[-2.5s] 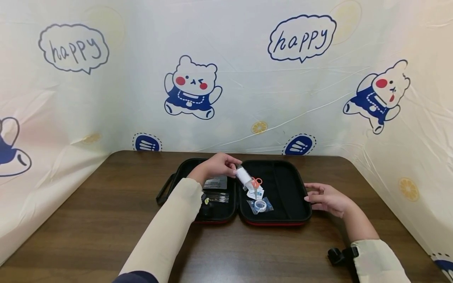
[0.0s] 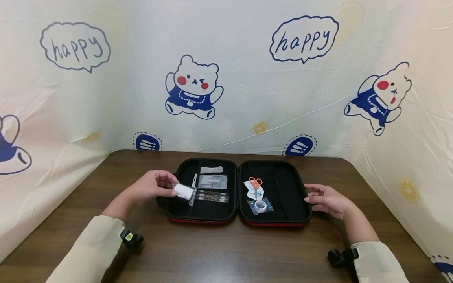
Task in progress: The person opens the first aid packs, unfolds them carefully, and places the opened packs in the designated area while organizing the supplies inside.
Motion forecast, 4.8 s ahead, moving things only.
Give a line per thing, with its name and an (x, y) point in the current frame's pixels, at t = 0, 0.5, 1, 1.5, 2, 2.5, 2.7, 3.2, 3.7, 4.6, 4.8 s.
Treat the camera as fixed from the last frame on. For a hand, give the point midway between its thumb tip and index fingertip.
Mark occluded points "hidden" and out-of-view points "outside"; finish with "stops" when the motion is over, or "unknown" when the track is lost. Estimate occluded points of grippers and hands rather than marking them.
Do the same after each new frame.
wrapped white gauze roll: (184, 192) (176, 199) (184, 204) (185, 206) (188, 207) (193, 208) (196, 207) (200, 208) (202, 209) (206, 208) (206, 208)
left hand: (170, 189) (163, 197) (171, 202) (172, 205) (175, 208) (180, 210) (182, 209) (184, 207) (184, 207) (183, 204) (180, 202)

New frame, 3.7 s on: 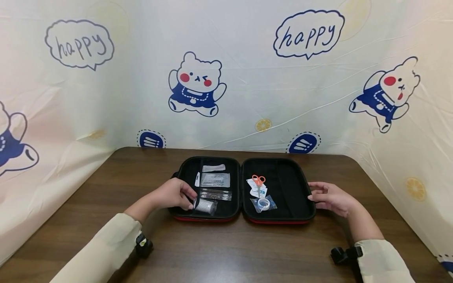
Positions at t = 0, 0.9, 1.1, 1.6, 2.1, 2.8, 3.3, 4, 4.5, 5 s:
left hand: (187, 205) (186, 202) (183, 199) (174, 196) (163, 191) (165, 181) (169, 182) stops
right hand: (303, 190) (303, 190) (303, 190) (307, 192) (308, 186) (295, 175) (281, 168) (260, 168) (255, 173) (254, 181)

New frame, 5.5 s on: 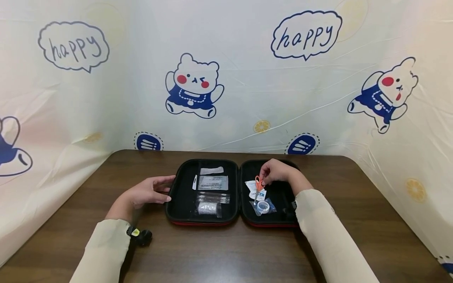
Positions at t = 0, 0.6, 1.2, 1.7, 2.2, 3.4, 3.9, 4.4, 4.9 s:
small orange-handled scissors: (259, 186) (259, 183) (261, 182) (271, 175) (281, 170) (289, 169) (280, 171) (281, 172) (274, 173)
right hand: (257, 183) (255, 177) (259, 177) (271, 170) (283, 166) (291, 167) (281, 169) (279, 170) (275, 172)

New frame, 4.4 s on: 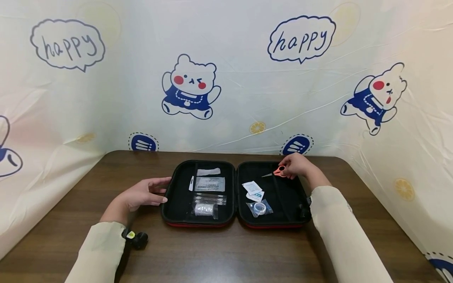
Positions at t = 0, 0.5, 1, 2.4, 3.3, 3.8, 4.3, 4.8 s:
small orange-handled scissors: (277, 172) (270, 174) (264, 173) hidden hidden hidden hidden hidden
white square wipe packet: (252, 187) (252, 187) (252, 187) (252, 187) (251, 188) (256, 185) (257, 181) (265, 174)
right hand: (275, 171) (270, 173) (267, 173) (249, 177) (245, 186) (251, 183) (257, 179) (263, 174)

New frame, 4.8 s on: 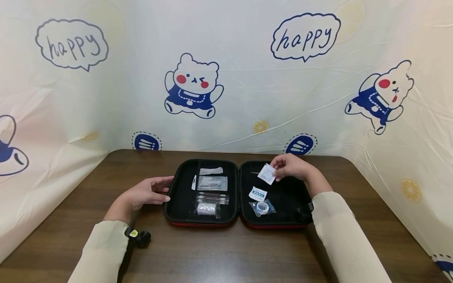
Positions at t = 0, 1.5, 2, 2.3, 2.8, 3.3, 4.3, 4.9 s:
white square wipe packet: (268, 174) (289, 181) (285, 182) (282, 183) (279, 184) (272, 184) (268, 184) (268, 184)
right hand: (266, 173) (288, 178) (283, 179) (279, 179) (277, 181) (273, 182) (274, 179) (267, 183)

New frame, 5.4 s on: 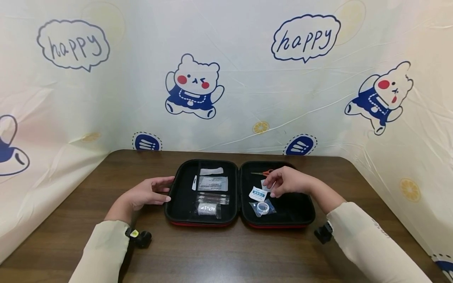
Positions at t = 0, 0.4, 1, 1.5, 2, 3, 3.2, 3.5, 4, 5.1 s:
tape roll in clear wrapper: (263, 208) (263, 208) (262, 209) (264, 204) (271, 202) (299, 189) (299, 190) (297, 193) (289, 199) (272, 202)
right hand: (262, 191) (261, 198) (259, 209) (261, 205) (268, 201) (297, 190) (297, 190) (296, 192) (287, 200) (276, 200)

